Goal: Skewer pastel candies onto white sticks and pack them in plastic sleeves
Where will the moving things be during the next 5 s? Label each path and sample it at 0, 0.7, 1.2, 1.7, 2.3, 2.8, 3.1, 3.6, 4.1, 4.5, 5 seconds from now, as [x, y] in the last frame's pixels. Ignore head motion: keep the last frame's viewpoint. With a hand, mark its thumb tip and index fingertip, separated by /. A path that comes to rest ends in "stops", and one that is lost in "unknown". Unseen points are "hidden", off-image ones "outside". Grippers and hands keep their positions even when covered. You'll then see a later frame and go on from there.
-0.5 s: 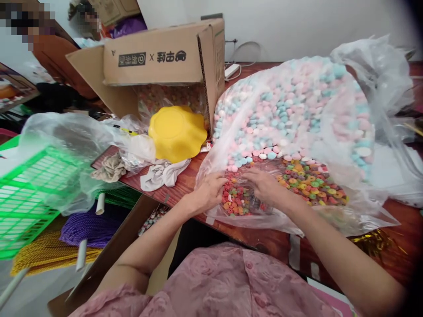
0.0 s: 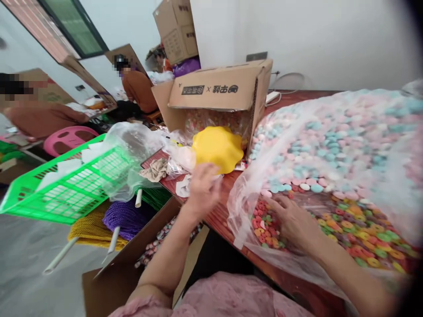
clear plastic bag with yellow smiley face: [182, 152] [176, 137] [204, 153] [204, 150] [198, 164] [208, 156] [212, 143] stops
large clear bag of pastel candies: [334, 172] [339, 173] [339, 173] [339, 173] [339, 173] [339, 173] [339, 173] [362, 183] [355, 182] [349, 181] [344, 180]
printed clear packet of colorful ring candies: [357, 233] [357, 233] [357, 233] [357, 233] [357, 233] [357, 233] [357, 233] [357, 233] [371, 241] [371, 243] [369, 245]
left hand: [219, 179]/[219, 171] [176, 149]/[179, 144] [221, 191]/[227, 194] [183, 166]/[184, 161] [161, 167]/[164, 163] [170, 182]/[181, 173] [240, 237]/[256, 234] [254, 256]/[260, 237] [263, 248]/[263, 248] [261, 248]/[260, 247] [260, 247]/[261, 246]
right hand: [287, 217]/[264, 198] [307, 230]/[292, 216] [230, 179]/[216, 170] [228, 162]/[221, 146] [241, 167]/[238, 147] [247, 164]/[238, 145] [299, 187]/[291, 181] [269, 223]/[263, 204] [285, 227]/[280, 218] [302, 231]/[289, 222] [306, 229]/[297, 228]

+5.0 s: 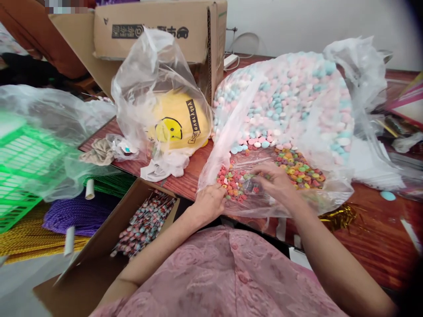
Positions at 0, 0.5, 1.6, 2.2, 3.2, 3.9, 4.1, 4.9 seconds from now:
clear plastic bag with yellow smiley face: [162, 101] [162, 101] [162, 101] [160, 106] [158, 116] [149, 111] [151, 114] [170, 109]
handful of colorful ring candies: [231, 182] [233, 187] [236, 186] [229, 183] [270, 153] [142, 142] [142, 145] [149, 152]
left hand: [224, 199]/[225, 198] [223, 207]/[221, 202] [218, 238]/[217, 241] [154, 135]/[154, 123] [133, 158]/[140, 168] [119, 151]/[129, 157] [110, 144]/[119, 147] [224, 180]/[221, 188]
right hand: [256, 176]/[251, 177] [250, 198]/[241, 192] [219, 190]/[224, 186] [216, 182]/[221, 185] [259, 153]/[256, 148] [137, 139]/[138, 142] [135, 152]/[145, 153] [247, 222]/[247, 213]

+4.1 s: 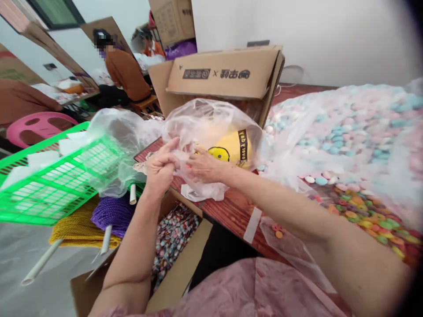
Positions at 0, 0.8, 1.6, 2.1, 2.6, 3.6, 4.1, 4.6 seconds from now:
clear plastic bag with yellow smiley face: [211, 141] [236, 142] stops
large clear bag of pastel candies: [344, 163] [362, 173] [375, 178] [360, 182] [377, 178] [354, 173] [348, 170] [344, 170]
left hand: [172, 163]/[179, 167] [275, 218]/[273, 227] [283, 242]/[270, 219] [282, 211]/[272, 200] [310, 212]/[303, 200] [254, 200]/[250, 188] [247, 196]/[243, 184] [245, 197]/[241, 186]
right hand: [189, 173]/[197, 174] [308, 282]/[306, 268] [342, 310]/[337, 311] [328, 244]/[310, 225] [304, 241]/[285, 236] [295, 184]/[298, 182] [291, 185]/[295, 184] [306, 199]/[301, 197]

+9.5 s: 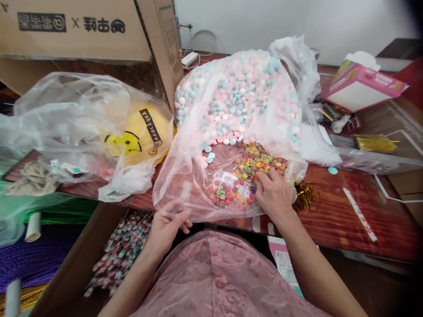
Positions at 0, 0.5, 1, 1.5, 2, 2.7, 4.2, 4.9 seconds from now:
clear plastic bag with yellow smiley face: [99, 123] [99, 123] [99, 123] [99, 123] [99, 123] [99, 123] [106, 134] [85, 133]
large clear bag of pastel candies: [237, 130] [236, 131] [236, 131] [237, 133] [234, 135] [227, 132] [138, 105] [138, 105]
handful of colorful ring candies: [230, 192] [230, 192] [230, 192] [230, 192] [224, 196] [211, 195] [147, 122] [98, 166]
left hand: [191, 211]/[187, 202] [199, 212]/[199, 217] [207, 221]/[205, 230] [211, 234]/[204, 246] [209, 239]/[202, 249] [207, 239]/[198, 251] [85, 166]/[84, 147] [12, 156]/[34, 164]
right hand: [255, 180]/[253, 178] [246, 192]/[238, 187] [252, 196]/[244, 191] [251, 210]/[246, 193] [236, 207]/[232, 182] [200, 210]/[198, 193] [110, 104]/[119, 103] [86, 169]/[78, 168]

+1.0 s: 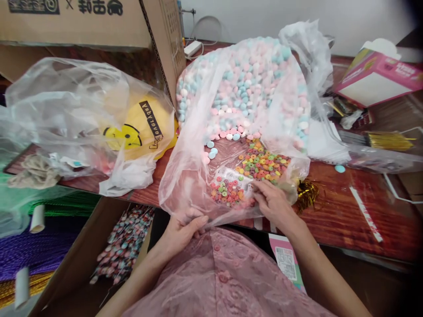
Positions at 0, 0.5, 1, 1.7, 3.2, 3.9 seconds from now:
clear plastic bag with yellow smiley face: [98, 114] [98, 114] [98, 114] [98, 114] [103, 127] [81, 125]
large clear bag of pastel candies: [241, 125] [242, 128] [239, 130] [233, 126] [131, 90] [131, 90]
handful of colorful ring candies: [230, 192] [230, 192] [226, 194] [213, 192] [145, 113] [98, 161]
left hand: [209, 218]/[206, 227] [212, 232]/[205, 243] [211, 237]/[203, 246] [208, 237]/[199, 248] [83, 160]/[81, 141] [6, 149]/[29, 157]
right hand: [254, 193]/[247, 188] [253, 208]/[248, 190] [238, 205]/[235, 179] [201, 206]/[199, 189] [104, 92]/[115, 91] [84, 163]/[76, 162]

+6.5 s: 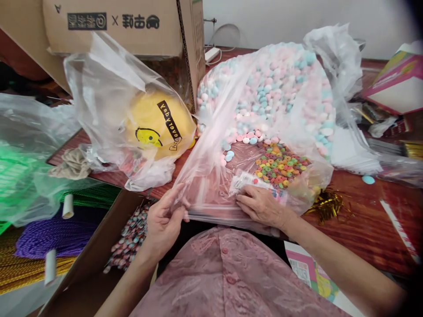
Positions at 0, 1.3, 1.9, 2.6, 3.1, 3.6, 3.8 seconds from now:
clear plastic bag with yellow smiley face: [135, 114] [123, 122] [67, 129] [39, 91] [22, 80] stops
large clear bag of pastel candies: [264, 130] [190, 115] stops
printed clear packet of colorful ring candies: [274, 172] [262, 164] stops
left hand: [186, 206]/[186, 185] [159, 187]/[154, 166] [107, 169]/[117, 166] unknown
right hand: [241, 202]/[239, 203] [141, 135]/[146, 137] [114, 124]/[90, 117] [80, 99]/[79, 104] [153, 119]/[128, 107] [189, 98]/[177, 97] [191, 97]/[185, 100]

